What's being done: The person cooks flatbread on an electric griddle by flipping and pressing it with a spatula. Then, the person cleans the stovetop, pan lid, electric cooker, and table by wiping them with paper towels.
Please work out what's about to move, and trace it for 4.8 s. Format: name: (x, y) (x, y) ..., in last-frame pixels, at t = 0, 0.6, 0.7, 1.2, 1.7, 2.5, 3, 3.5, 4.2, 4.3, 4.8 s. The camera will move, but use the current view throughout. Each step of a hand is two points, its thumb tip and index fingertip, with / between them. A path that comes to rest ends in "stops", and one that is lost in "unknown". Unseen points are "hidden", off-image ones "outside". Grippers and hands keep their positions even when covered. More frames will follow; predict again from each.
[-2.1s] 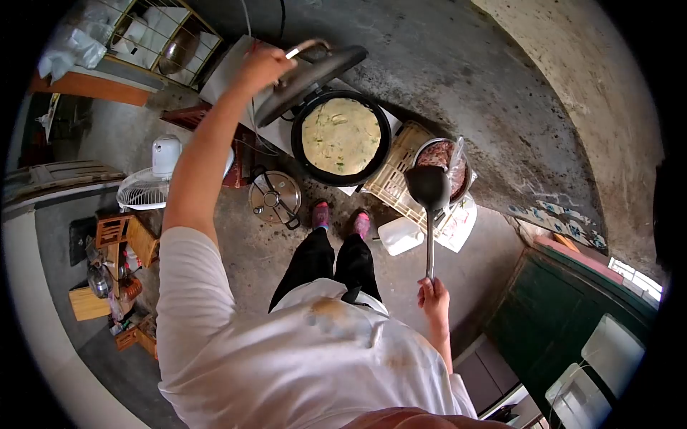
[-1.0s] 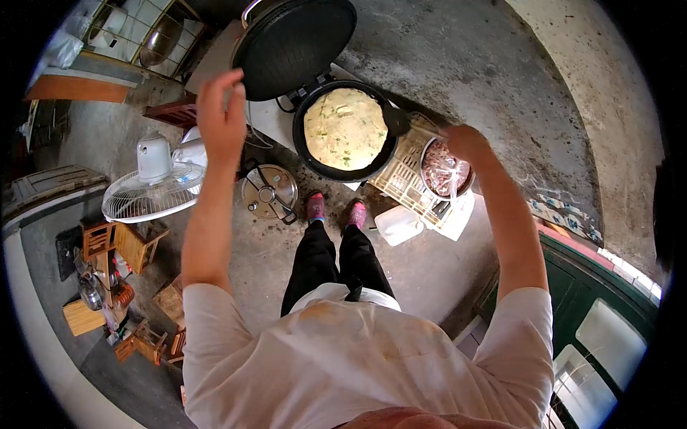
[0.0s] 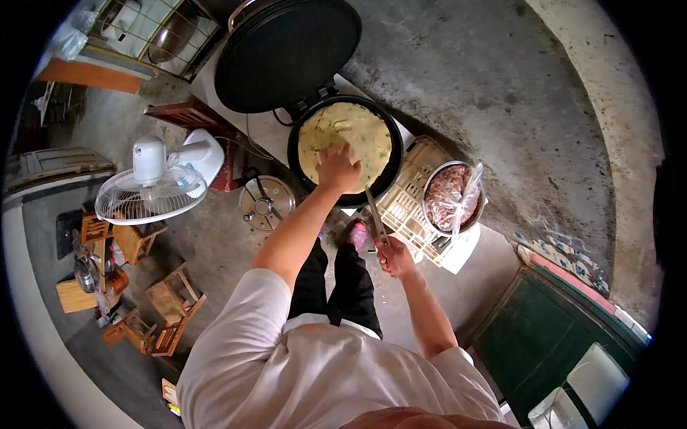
black spatula with metal handle: (371, 201) (380, 182) (376, 185) (408, 224) (398, 234) (370, 206) (373, 198) (372, 199) (419, 160) (416, 142) (402, 192)
left hand: (359, 164)/(347, 146) (322, 164)/(339, 153) (317, 162)/(335, 151) (292, 176)/(298, 173) (318, 151)/(304, 145) (339, 239)/(336, 214) (322, 231)/(319, 215) (324, 227)/(320, 212) (307, 225)/(303, 211) (304, 226)/(300, 211) (290, 228)/(286, 214)
right hand: (378, 241)/(378, 248) (406, 257)/(411, 246) (401, 260)/(403, 251) (408, 302)/(405, 296) (400, 306)/(396, 302) (373, 237)/(371, 243) (378, 234)/(374, 237) (377, 235)/(375, 242) (440, 229)/(442, 206) (448, 200)/(442, 173) (445, 217)/(442, 209)

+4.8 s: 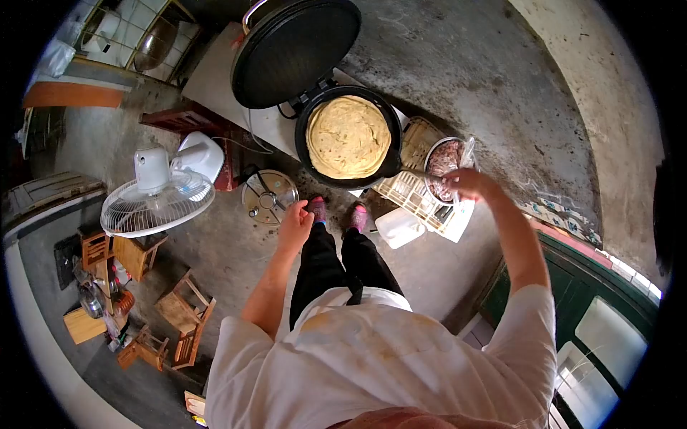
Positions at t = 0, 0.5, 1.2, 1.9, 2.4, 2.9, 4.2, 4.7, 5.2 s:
black spatula with metal handle: (408, 169) (375, 177) (407, 170) (417, 181) (413, 183) (413, 183) (425, 210) (427, 206) (429, 196)
round electric griddle lid: (296, 53) (296, 53) (296, 53) (296, 53) (296, 53) (296, 53) (354, 130) (349, 135) (354, 133)
stack of scallion flatbreads: (348, 136) (346, 130) (372, 123) (354, 138) stops
left hand: (310, 214)/(304, 202) (355, 158)/(352, 143) (350, 145)/(363, 132) (323, 170)/(325, 172) (321, 155)/(319, 154) (331, 161)/(326, 155) (379, 178)/(373, 173) (378, 186)/(374, 182) (383, 176)/(376, 172)
right hand: (449, 187)/(445, 181) (381, 198)/(378, 201) (427, 222)/(428, 210) (430, 247)/(426, 240) (424, 247)/(419, 242) (419, 247)/(414, 240) (429, 275)/(426, 265) (427, 270)/(423, 261) (428, 261)/(424, 254)

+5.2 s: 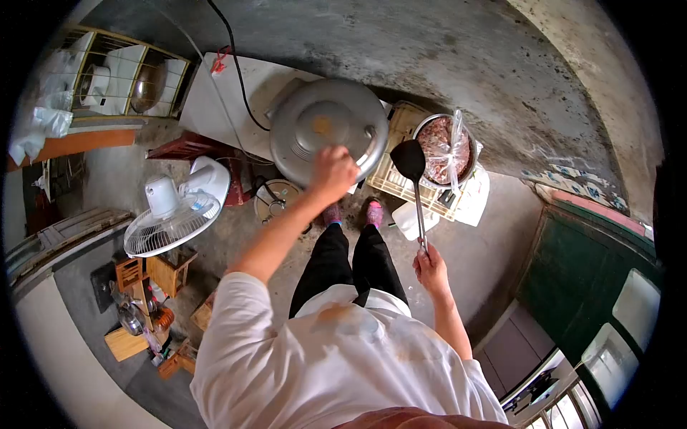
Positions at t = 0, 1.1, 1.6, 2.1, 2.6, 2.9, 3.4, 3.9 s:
black spatula with metal handle: (414, 182) (386, 177) (390, 184) (374, 202) (376, 187) (371, 179) (388, 197) (373, 185)
round electric griddle lid: (328, 132) (245, 74) stops
stack of scallion flatbreads: (332, 137) (332, 137) (333, 136) (334, 137) (335, 137) (335, 136) (363, 154) (348, 134)
left hand: (355, 170)/(348, 167) (326, 168)/(323, 146) (333, 161)/(323, 145) (308, 139)/(288, 132) (299, 136)/(288, 130) (303, 134)/(300, 127) (327, 199)/(320, 212) (300, 209)/(294, 229)
right hand: (421, 251)/(418, 244) (384, 236)/(381, 229) (400, 246)/(394, 241) (392, 266)/(385, 261) (395, 247)/(388, 242) (391, 237)/(384, 235) (400, 233)/(394, 233) (385, 220)/(379, 223)

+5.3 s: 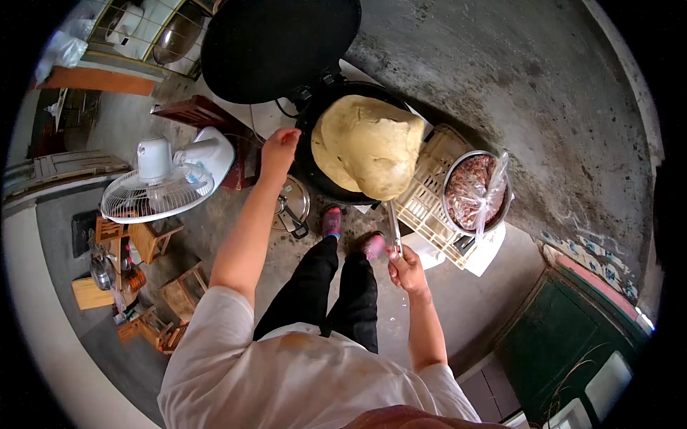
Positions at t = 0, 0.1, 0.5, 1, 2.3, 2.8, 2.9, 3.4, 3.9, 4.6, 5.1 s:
black spatula with metal handle: (392, 212) (397, 218) (406, 241) (416, 266) (380, 201) (378, 198) (378, 196) (380, 199) (382, 203) (421, 215) (420, 148)
stack of scallion flatbreads: (376, 145) (383, 151) (393, 176) (408, 196) hidden hidden hidden hidden hidden hidden hidden
plain golden flatbread: (324, 150) (324, 150) (349, 123) (363, 134) (361, 143) (359, 142) (357, 141) (345, 129) (355, 145) (358, 139) (358, 139)
left hand: (297, 133)/(298, 135) (301, 121)/(302, 120) (331, 122)/(328, 111) (335, 112)/(324, 106) (230, 293)/(222, 303) (219, 295)/(225, 275) (221, 292)/(215, 274) (242, 296)/(239, 283) (242, 296)/(239, 284) (226, 82)/(231, 79) (197, 92)/(202, 82)
right hand: (391, 252)/(385, 253) (396, 258)/(390, 258) (404, 281)/(399, 281) (411, 305)/(406, 304) (384, 238)/(380, 241) (380, 231)/(378, 236) (378, 229)/(375, 234) (382, 246)/(379, 245) (383, 243)/(381, 246) (415, 294)/(410, 295) (433, 219)/(430, 223)

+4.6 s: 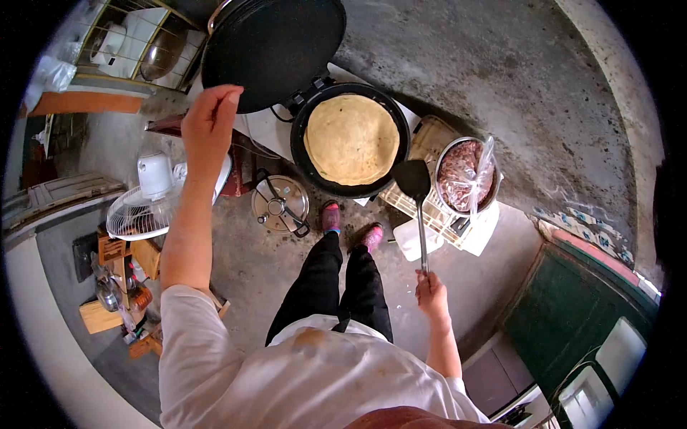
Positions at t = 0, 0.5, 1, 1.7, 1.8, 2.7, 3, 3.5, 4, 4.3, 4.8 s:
black spatula with metal handle: (418, 202) (410, 140) (400, 167) (402, 234) (401, 228) (393, 193) (409, 157) (396, 175) (407, 179) stops
round electric griddle lid: (275, 51) (275, 51) (263, 63) (271, 67) (273, 67) (296, 68) (307, 76) (326, 97) (351, 129) stops
plain golden flatbread: (351, 139) (351, 139) (350, 135) (378, 183) (377, 180) (354, 137) (354, 143) stops
left hand: (233, 97)/(238, 94) (204, 107)/(207, 97) (192, 27)/(197, 28) (230, 18)/(228, 33) (232, 14)/(230, 29) (246, 35)/(239, 37) (276, 41)/(259, 52) (320, 77)/(296, 82) (373, 170)/(357, 164) (376, 177)/(363, 171) (376, 166)/(362, 158)
right hand: (420, 276)/(415, 277) (429, 204)/(426, 208) (429, 223)/(424, 229) (420, 282)/(413, 288) (419, 278)/(412, 285) (410, 253)/(405, 257) (432, 230)/(436, 215) (427, 250)/(428, 236) (422, 240)/(426, 229) (423, 227)/(425, 218) (430, 223)/(428, 216)

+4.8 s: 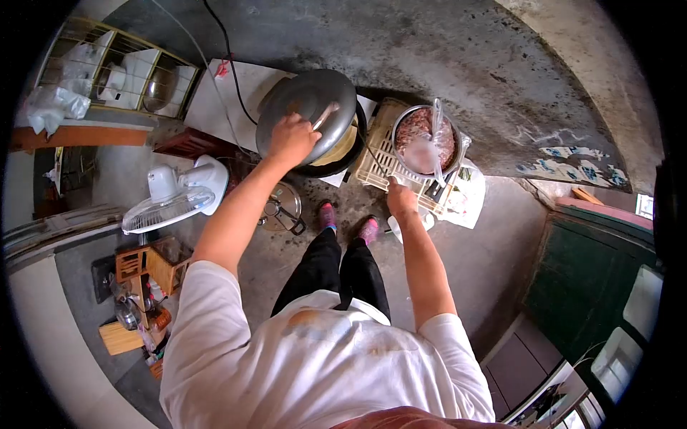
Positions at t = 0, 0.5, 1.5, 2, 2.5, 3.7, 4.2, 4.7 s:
black spatula with metal handle: (368, 150) (407, 215) (440, 380) outside outside outside outside outside
round electric griddle lid: (306, 116) (315, 126) hidden hidden hidden hidden hidden hidden
left hand: (318, 135)/(308, 131) (345, 163)/(338, 158) (389, 184)/(384, 177) (415, 253)/(418, 247) (471, 344)/(471, 338) (478, 410)/(479, 406) outside outside
right hand: (392, 186)/(393, 182) (404, 278)/(400, 283) (395, 389)/(389, 386) (374, 428)/(374, 423) outside/(368, 428) outside outside outside

